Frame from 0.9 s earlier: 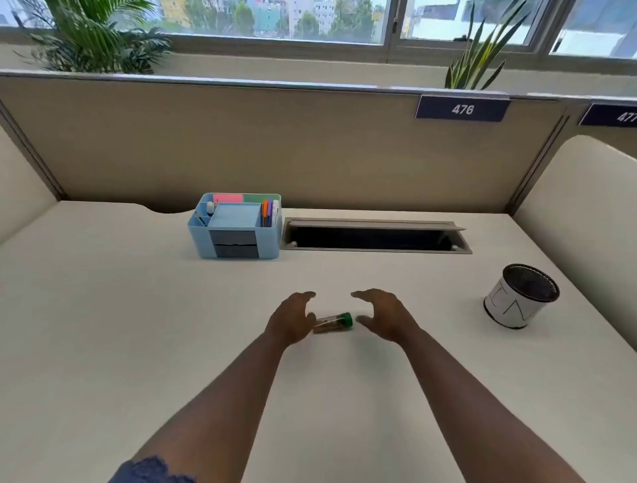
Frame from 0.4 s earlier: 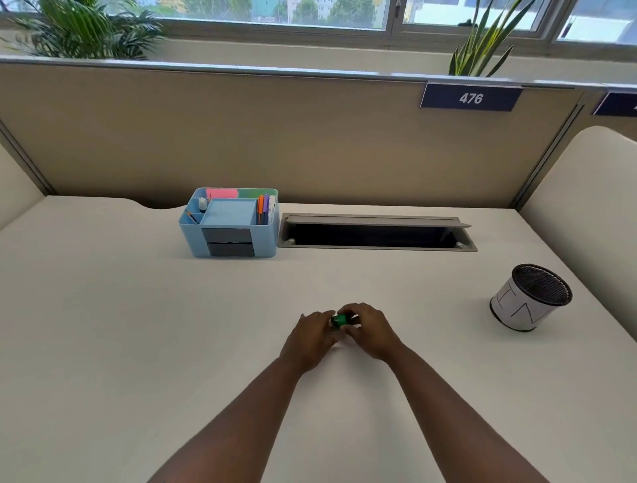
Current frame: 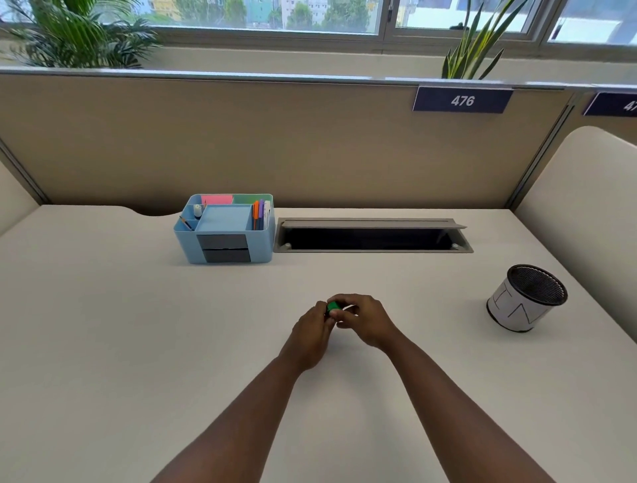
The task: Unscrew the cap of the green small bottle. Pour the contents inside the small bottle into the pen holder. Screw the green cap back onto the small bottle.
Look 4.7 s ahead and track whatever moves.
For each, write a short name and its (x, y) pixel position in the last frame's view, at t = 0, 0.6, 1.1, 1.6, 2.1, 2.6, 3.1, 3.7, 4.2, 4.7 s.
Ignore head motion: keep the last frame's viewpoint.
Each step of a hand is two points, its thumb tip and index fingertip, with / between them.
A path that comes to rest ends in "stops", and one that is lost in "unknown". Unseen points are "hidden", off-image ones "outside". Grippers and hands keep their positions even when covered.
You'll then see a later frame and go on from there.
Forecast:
small clear bottle: (330, 322) (333, 314) (320, 308) (345, 310) (443, 284) (548, 281) (550, 284) (545, 260) (385, 263) (332, 276)
green bottle cap: (333, 308) (341, 311) (367, 313) (374, 338) (375, 337) (376, 335) (376, 335) (376, 335) (376, 335) (372, 299)
left hand: (332, 315)/(332, 319) (339, 315)/(333, 322) (324, 308)/(327, 309) (352, 303)/(348, 294) (442, 275)/(432, 261) (497, 327)/(509, 284) (495, 323)/(523, 288) (516, 285)/(499, 266) (391, 259)/(391, 256) (344, 272)/(341, 268)
right hand: (332, 312)/(327, 306) (341, 304)/(336, 306) (360, 322)/(360, 311) (373, 340)/(379, 318) (448, 300)/(442, 291) (556, 297)/(566, 288) (563, 294)/(568, 272) (549, 279)/(557, 271) (391, 315)/(391, 301) (367, 301)/(372, 290)

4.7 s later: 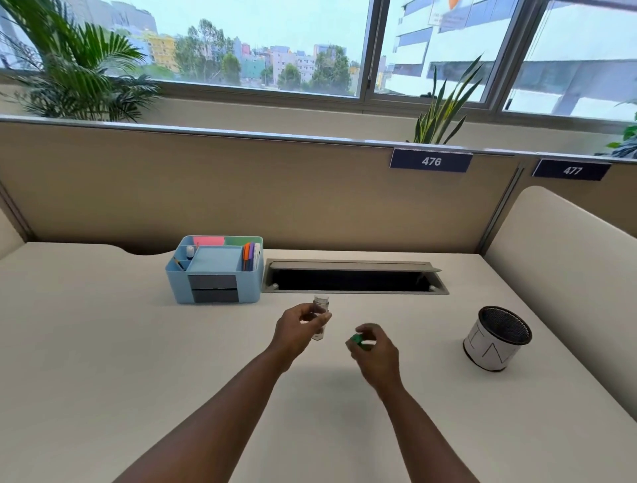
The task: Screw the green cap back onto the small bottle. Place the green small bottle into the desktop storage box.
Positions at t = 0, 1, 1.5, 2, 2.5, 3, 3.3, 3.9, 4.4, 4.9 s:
small clear bottle: (320, 317) (334, 315) (332, 320) (336, 333) (337, 338) (325, 336) (294, 321) (229, 268) (189, 252) (179, 268)
green bottle cap: (357, 340) (345, 302) (346, 306) (346, 317) (345, 324) (334, 326) (310, 305) (243, 257) (199, 244) (179, 261)
left hand: (330, 312)/(328, 309) (344, 323)/(347, 319) (344, 331)/(347, 323) (348, 334)/(353, 338) (346, 338)/(352, 343) (337, 341)/(338, 343) (256, 307)/(256, 301) (170, 302)/(164, 264) (174, 299)/(173, 268) (173, 290)/(173, 266)
right hand: (352, 341)/(357, 331) (350, 308)/(342, 291) (350, 315)/(341, 297) (347, 321)/(343, 308) (352, 333)/(343, 314) (338, 337)/(327, 319) (312, 313)/(306, 297) (240, 264)/(240, 250) (198, 249)/(199, 239) (187, 267)/(182, 255)

